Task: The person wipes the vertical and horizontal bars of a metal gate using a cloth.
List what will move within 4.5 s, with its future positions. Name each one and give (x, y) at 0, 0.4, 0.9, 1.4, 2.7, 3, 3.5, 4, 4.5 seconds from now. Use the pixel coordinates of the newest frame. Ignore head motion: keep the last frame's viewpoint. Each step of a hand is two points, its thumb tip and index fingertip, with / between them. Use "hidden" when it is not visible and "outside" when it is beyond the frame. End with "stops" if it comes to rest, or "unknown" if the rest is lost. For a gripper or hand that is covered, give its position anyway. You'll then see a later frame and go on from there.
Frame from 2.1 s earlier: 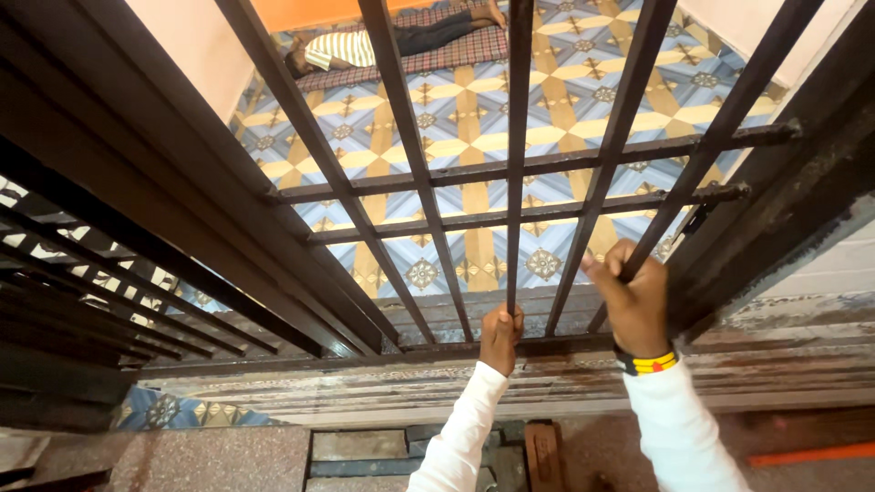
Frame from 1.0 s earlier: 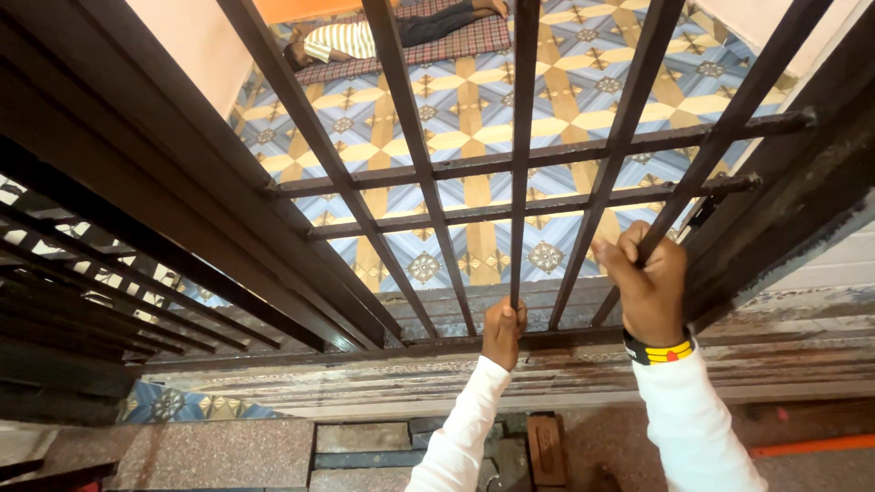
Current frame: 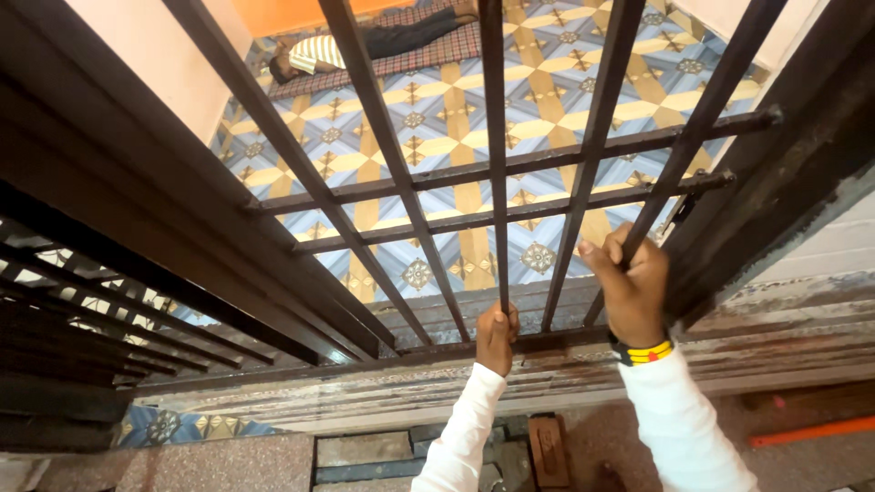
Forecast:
left hand: (495, 313)/(512, 326) (492, 314)/(510, 327) (494, 313)/(512, 325) (496, 317)/(512, 330) (498, 294)/(514, 306) (537, 290)/(511, 306) stops
right hand: (586, 246)/(616, 265) (565, 307)/(584, 314) (585, 254)/(613, 274) (569, 295)/(592, 314) (585, 261)/(613, 283) (583, 261)/(614, 278) (571, 297)/(589, 305) (582, 299)/(594, 269) (576, 308)/(583, 299)

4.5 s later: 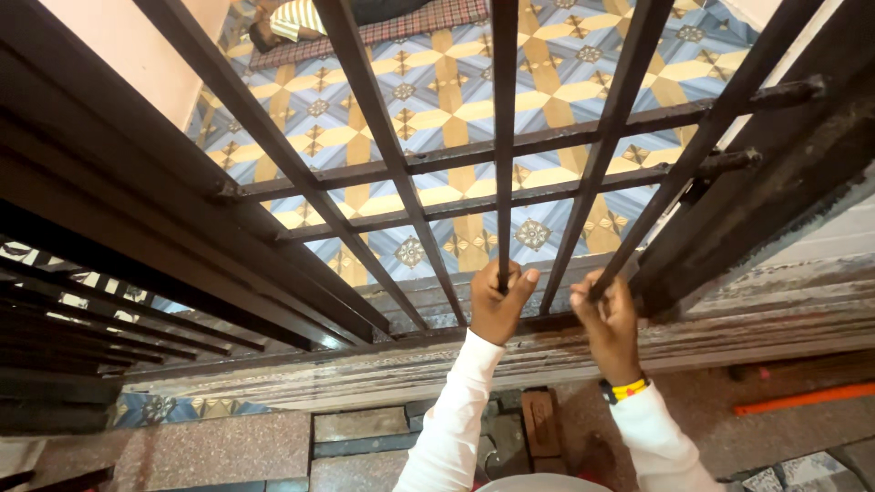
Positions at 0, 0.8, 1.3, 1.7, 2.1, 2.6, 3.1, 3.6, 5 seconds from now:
left hand: (535, 272)/(514, 287) (538, 273)/(513, 290) (535, 272)/(514, 287) (534, 273)/(512, 289) (532, 272)/(513, 287) (515, 273)/(513, 287) (528, 289)/(514, 305) (530, 291)/(507, 309) (528, 291)/(509, 310)
right hand: (578, 290)/(586, 280) (613, 278)/(603, 266) (612, 276)/(595, 273) (600, 285)/(590, 282) (627, 265)/(603, 257) (579, 285)/(579, 289) (576, 259)/(587, 289) (599, 235)/(608, 265) (569, 261)/(584, 289)

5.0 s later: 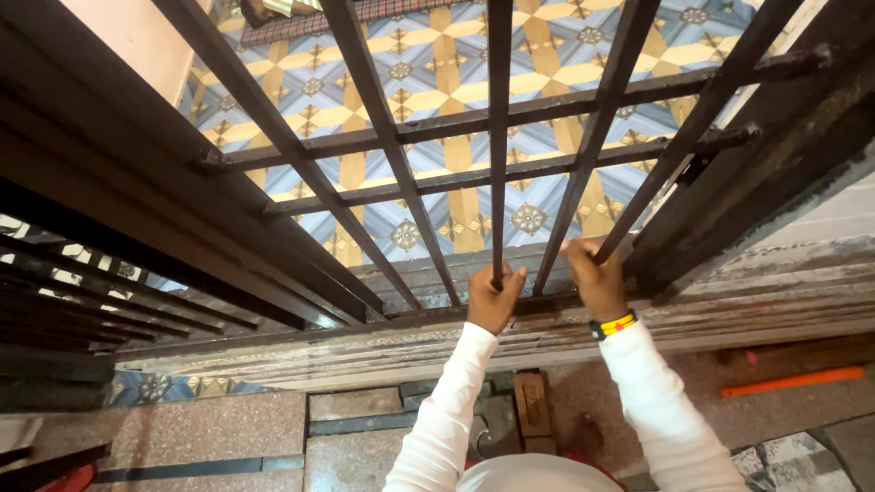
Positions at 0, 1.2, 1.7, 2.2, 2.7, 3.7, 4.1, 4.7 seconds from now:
left hand: (522, 272)/(503, 291) (538, 205)/(506, 241) (532, 212)/(507, 247) (535, 222)/(505, 241) (527, 268)/(501, 282) (534, 240)/(495, 264) stops
right hand: (564, 241)/(578, 269) (563, 250)/(574, 278) (563, 254)/(571, 279) (562, 254)/(573, 281) (581, 310)/(592, 274) (655, 415)/(657, 408) (657, 414)/(659, 405) (641, 389)/(644, 380)

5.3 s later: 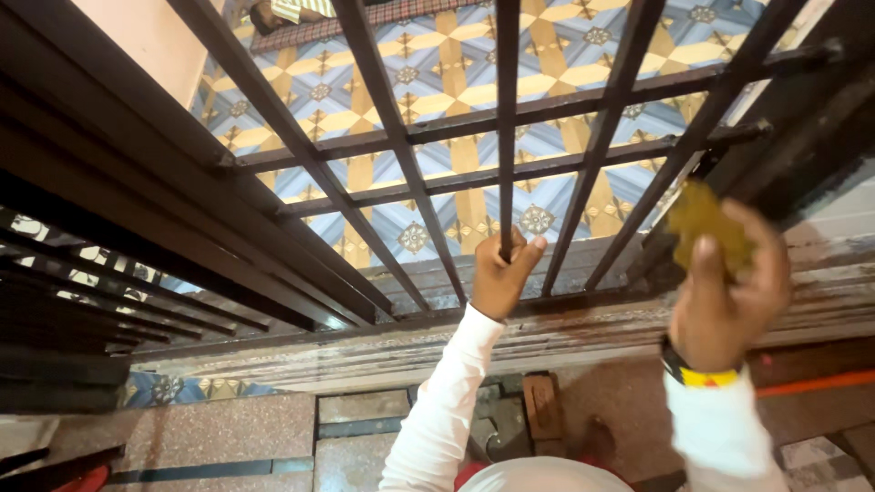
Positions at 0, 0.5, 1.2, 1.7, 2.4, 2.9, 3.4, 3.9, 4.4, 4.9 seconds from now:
mustard yellow cloth: (706, 225) (659, 193) (633, 224) (657, 197) (652, 194) (644, 203) (641, 200) (656, 196) (606, 258) (610, 252)
right hand: (694, 244)/(710, 217) (683, 213)/(687, 157) (641, 230)/(669, 203) (648, 199)/(680, 199) (651, 203)/(681, 187) (648, 212)/(673, 194) (660, 207)/(647, 195) (686, 199)/(664, 173) (639, 252)/(614, 236) (640, 253)/(615, 233)

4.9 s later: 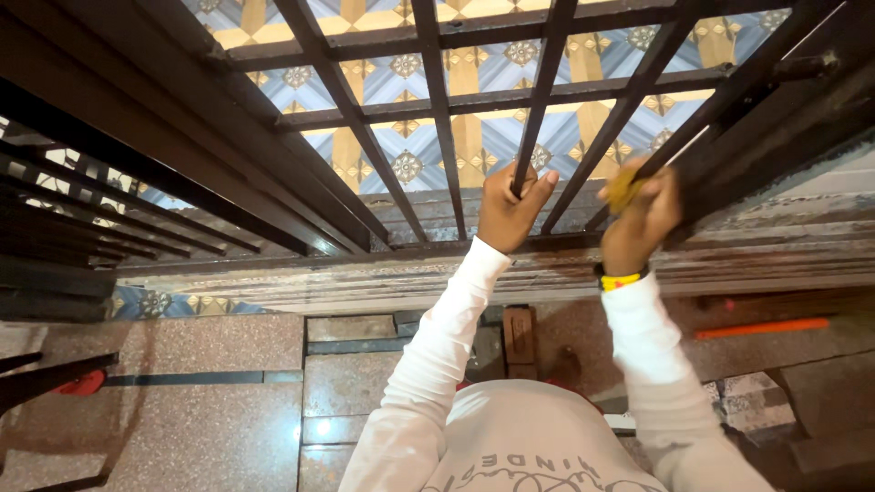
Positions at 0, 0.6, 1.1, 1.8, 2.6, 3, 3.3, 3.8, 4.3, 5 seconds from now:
mustard yellow cloth: (625, 186) (667, 141) (605, 212) (602, 219) (637, 226) (605, 175) (581, 180) (586, 162) (556, 208) (559, 229)
left hand: (554, 177)/(519, 200) (554, 175)/(520, 201) (554, 176)/(519, 201) (555, 182)/(520, 206) (557, 180)/(524, 203) (558, 183)/(523, 204) (554, 182)/(523, 203) (514, 186)/(528, 198) (492, 179)/(521, 193) (498, 175)/(521, 194)
right hand: (659, 187)/(631, 167) (712, 146)/(676, 117) (645, 199)/(616, 193) (640, 209)/(612, 202) (684, 231)/(669, 216) (644, 188)/(630, 147) (597, 185)/(589, 151) (619, 157)/(600, 127) (566, 206)/(552, 184) (569, 230)/(569, 201)

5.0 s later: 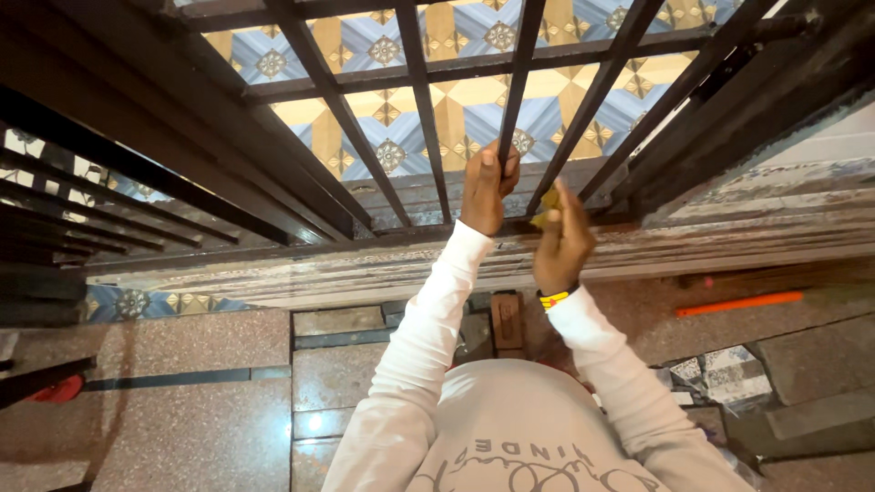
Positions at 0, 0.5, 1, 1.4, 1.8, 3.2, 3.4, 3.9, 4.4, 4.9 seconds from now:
mustard yellow cloth: (547, 206) (624, 64) (655, 10) (580, 121) outside outside outside (623, 37) (611, 69) (518, 203)
left hand: (482, 152)/(506, 173) (487, 151)/(509, 176) (488, 154)/(504, 179) (485, 155)/(505, 178) (483, 154)/(504, 177) (490, 158)/(511, 182) (484, 163)/(510, 181) (480, 162)/(506, 181) (487, 154)/(510, 174) (539, 224)/(518, 196)
right hand: (557, 207)/(556, 177) (600, 90)/(603, 69) (642, 34)/outside (580, 134)/(590, 122) (662, 3)/outside outside (651, 2)/outside (610, 50)/(633, 45) (586, 96)/(600, 93) (546, 221)/(542, 196)

